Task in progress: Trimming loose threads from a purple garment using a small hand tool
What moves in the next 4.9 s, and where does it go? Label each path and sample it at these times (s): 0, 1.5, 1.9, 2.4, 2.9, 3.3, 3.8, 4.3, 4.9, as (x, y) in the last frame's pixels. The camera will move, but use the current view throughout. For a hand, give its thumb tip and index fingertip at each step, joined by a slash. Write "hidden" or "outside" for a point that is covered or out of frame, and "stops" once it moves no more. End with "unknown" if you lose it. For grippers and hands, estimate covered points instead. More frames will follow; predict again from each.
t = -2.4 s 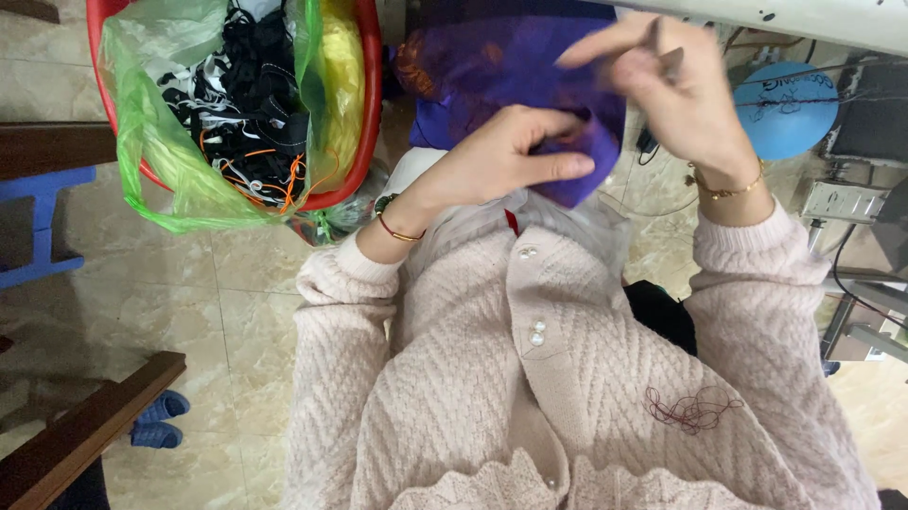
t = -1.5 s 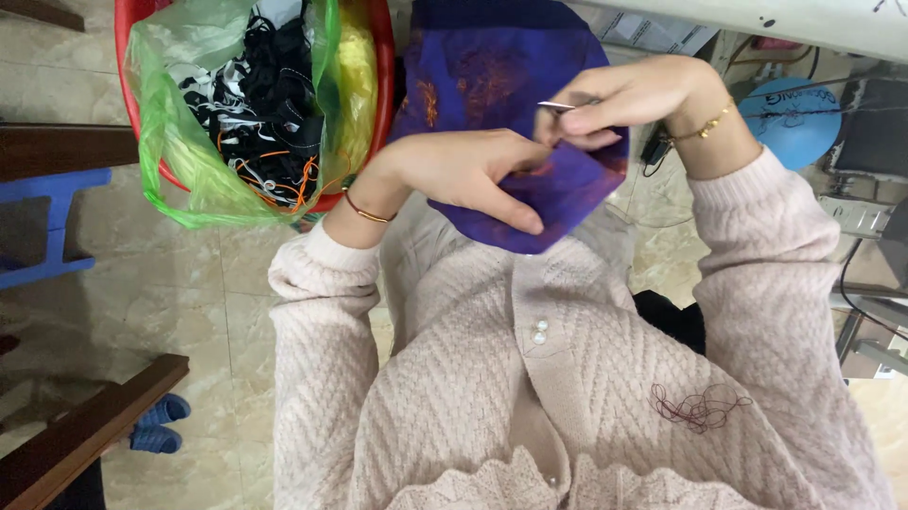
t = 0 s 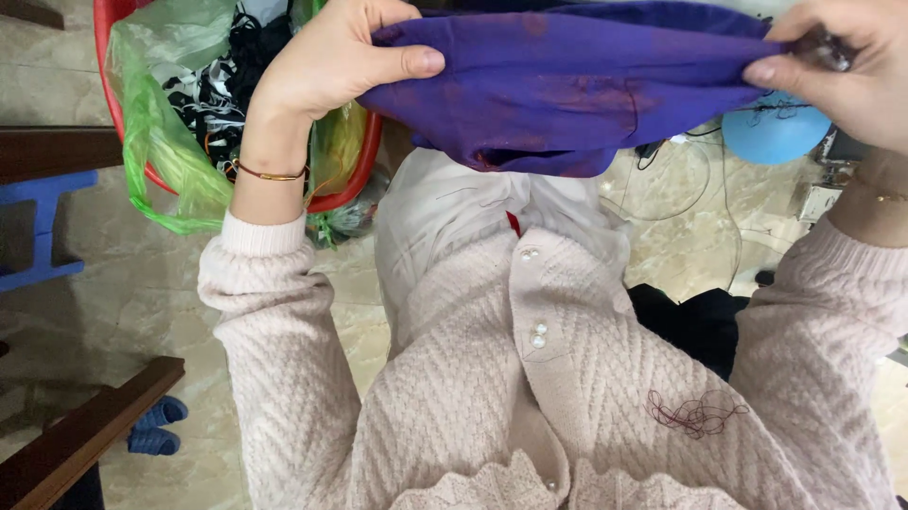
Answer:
purple patterned garment: (560, 88) (549, 71) (550, 66) (578, 110) (575, 117) (568, 116) (583, 112) (586, 118) (593, 99)
metal thread snips: (826, 51) (746, 110) (780, 92) (851, 71) (860, 83) (841, 88) hidden hidden (782, 84)
left hand: (442, 66)/(449, 56) (424, 50)/(439, 67) (388, 21)/(432, 10) (431, 88)/(431, 85) (418, 81)/(411, 88) (433, 64)/(416, 83) (421, 131)/(438, 74) (428, 112)/(442, 77) (606, 106)/(613, 65)
right hand: (747, 68)/(767, 55) (810, 68)/(771, 93) (756, 61)/(748, 66) (822, 63)/(802, 61) (841, 75)/(839, 76) (811, 76)/(809, 80) (874, 58)/(855, 74) (876, 58)/(847, 76) (750, 88)/(731, 91)

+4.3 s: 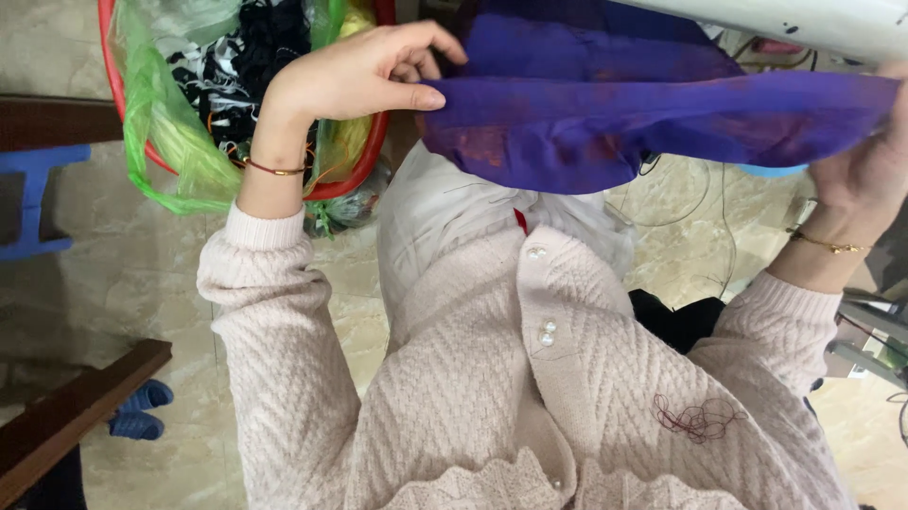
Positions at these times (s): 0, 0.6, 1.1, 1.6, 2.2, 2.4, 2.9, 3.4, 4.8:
purple patterned garment: (603, 116) (612, 97) (527, 137) (531, 105) (495, 107) (491, 113) (514, 96) (537, 90) (508, 89)
metal thread snips: hidden (804, 91) (801, 139) (792, 107) (647, 76) (558, 64) (593, 127) (606, 160) (610, 101)
left hand: (444, 101)/(461, 66) (626, 105)/(636, 62) (307, 97)/(303, 100) (399, 37)/(383, 64) (437, 55)/(432, 62) (447, 66)/(452, 66) (433, 37)/(424, 8) (500, 57)/(533, 62) (406, 61)/(435, 38)
right hand: (895, 71)/(864, 87) (772, 93)/(751, 95) (749, 174)/(739, 164) (759, 92)/(758, 103) (615, 52)/(596, 41) (528, 55)/(501, 25) (612, 76)/(563, 75) (600, 123)/(592, 113) (561, 102)/(582, 71)

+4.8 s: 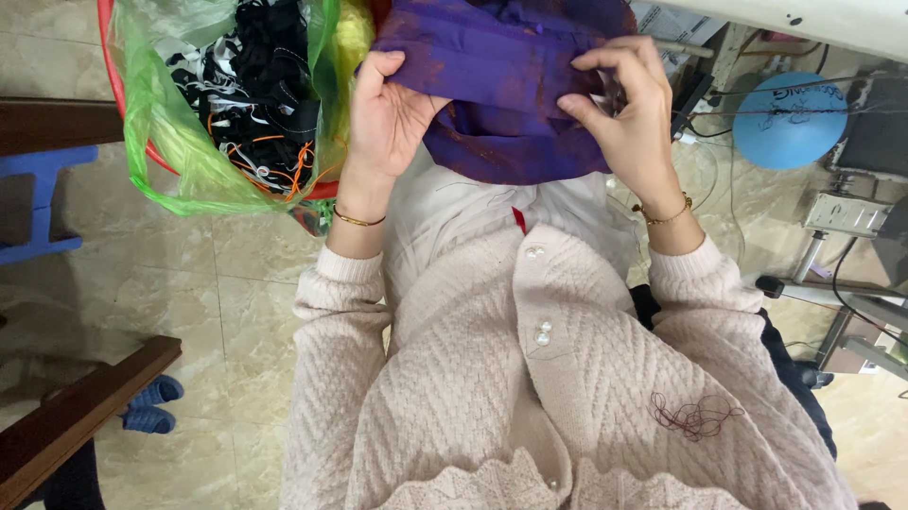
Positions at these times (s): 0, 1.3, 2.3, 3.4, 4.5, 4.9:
purple patterned garment: (504, 82) (504, 86) (508, 88) (507, 85) (519, 78) (535, 67)
metal thread snips: (607, 93) (565, 134) (570, 105) (567, 101) (581, 89) (554, 126)
left hand: (400, 55)/(429, 31) (396, 55)/(407, 31) (503, 95)/(514, 100) (504, 83)/(539, 85) (471, 39)/(499, 33) (455, 29)/(502, 16)
right hand: (557, 95)/(578, 63) (547, 103)/(544, 105) (525, 85)/(529, 78) (521, 75)/(530, 76) (553, 78)/(548, 89) (512, 122)/(547, 75)

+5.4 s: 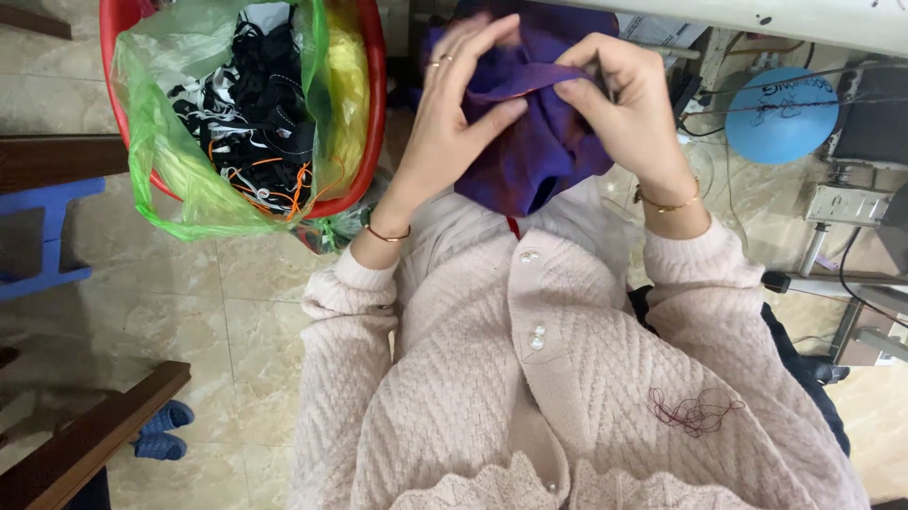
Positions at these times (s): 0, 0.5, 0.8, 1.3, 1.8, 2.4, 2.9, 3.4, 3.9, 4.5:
purple patterned garment: (532, 113) (523, 106) (507, 108) (513, 108) (506, 113) stops
metal thread snips: (607, 85) (661, 63) (580, 108) (657, 70) (606, 80) (533, 128) (573, 107) (561, 111) hidden hidden
left hand: (520, 96)/(508, 52) (470, 64)/(450, 101) (481, 73)/(452, 105) (476, 77)/(446, 110) (459, 80)/(435, 113) (489, 93)/(468, 115) (477, 69)/(487, 94) (490, 81)/(488, 106) (496, 87)/(514, 97) (468, 95)/(494, 72)
right hand: (554, 78)/(560, 83) (612, 50)/(618, 54) (523, 90)/(538, 86) (629, 50)/(626, 59) (577, 87)/(575, 44) (495, 101)/(506, 107) (538, 96)/(531, 75) (508, 88)/(522, 99) (540, 87)/(549, 93) (568, 86)/(530, 55)

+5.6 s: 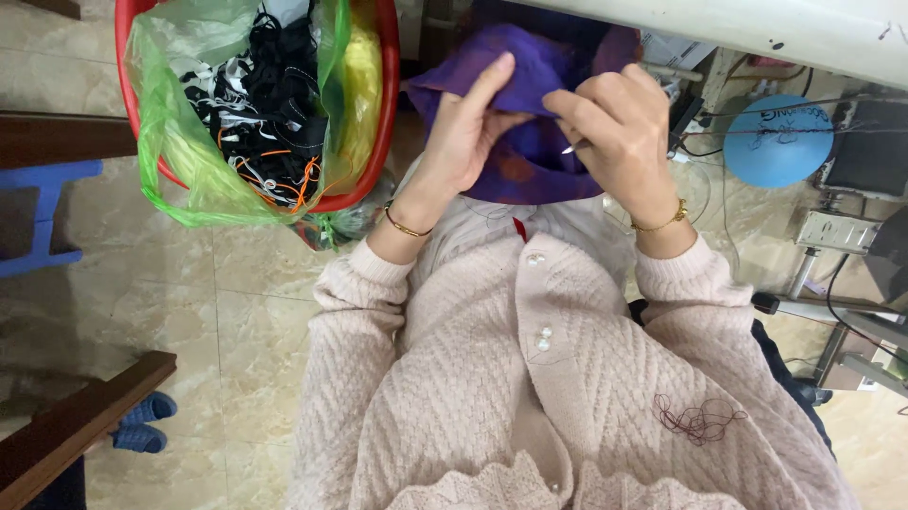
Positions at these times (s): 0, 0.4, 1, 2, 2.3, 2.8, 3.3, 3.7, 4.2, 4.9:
purple patterned garment: (522, 102) (532, 104) (522, 103) (528, 106) (529, 110) (525, 94) (536, 103) (540, 118) (534, 114) (547, 115)
metal thread snips: (577, 144) (624, 99) (561, 124) (615, 106) (603, 118) (619, 126) (605, 106) (655, 91) (604, 126) (704, 85)
left hand: (510, 65)/(513, 55) (506, 76)/(524, 75) (516, 89)/(539, 88) (508, 75)/(532, 63) (510, 78)/(519, 66) (452, 48)/(467, 29) (551, 131)/(552, 87) (512, 80)/(500, 107) (514, 67)/(479, 110) (520, 68)/(481, 109)
right hand: (562, 90)/(552, 98) (608, 83)/(605, 28) (539, 104)/(545, 28) (569, 71)/(586, 86) (587, 89)/(585, 94) (579, 108)/(592, 99) (575, 87)/(570, 85) (616, 78)/(609, 73) (559, 117)/(571, 92) (693, 59)/(683, 55)

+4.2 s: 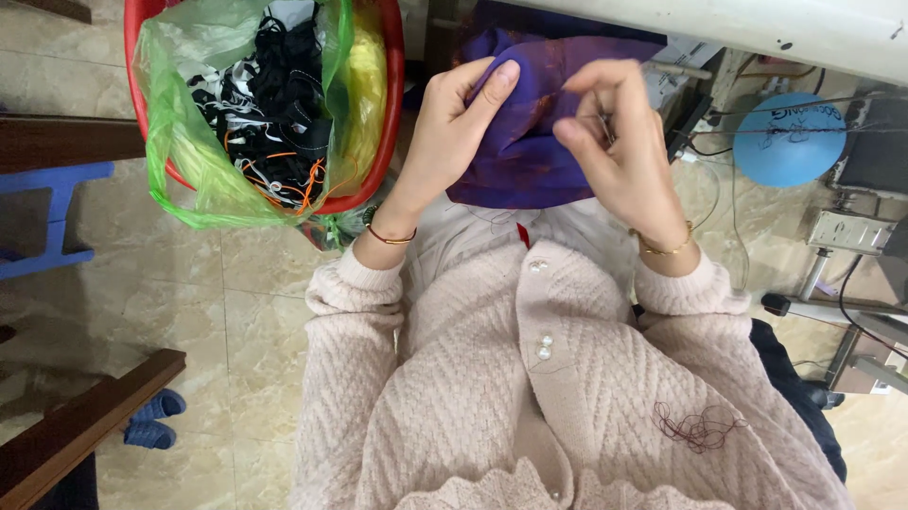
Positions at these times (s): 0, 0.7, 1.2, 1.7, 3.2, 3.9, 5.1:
purple patterned garment: (536, 116) (549, 117) (546, 122) (537, 117) (536, 120) (551, 129) (539, 100)
metal thread snips: (607, 127) (709, 87) (612, 121) (593, 123) (625, 127) (640, 155) (570, 155)
left hand: (516, 69)/(480, 112) (521, 70)/(483, 111) (540, 92)/(512, 118) (529, 80)/(522, 97) (484, 57)/(496, 68) (522, 139)/(519, 114) (523, 69)/(523, 64)
right hand: (561, 118)/(574, 93) (697, 61)/(688, 56) (557, 91)/(571, 103) (554, 103)/(555, 66) (590, 91)/(594, 98) (589, 152)/(604, 175) (580, 100)/(556, 100)

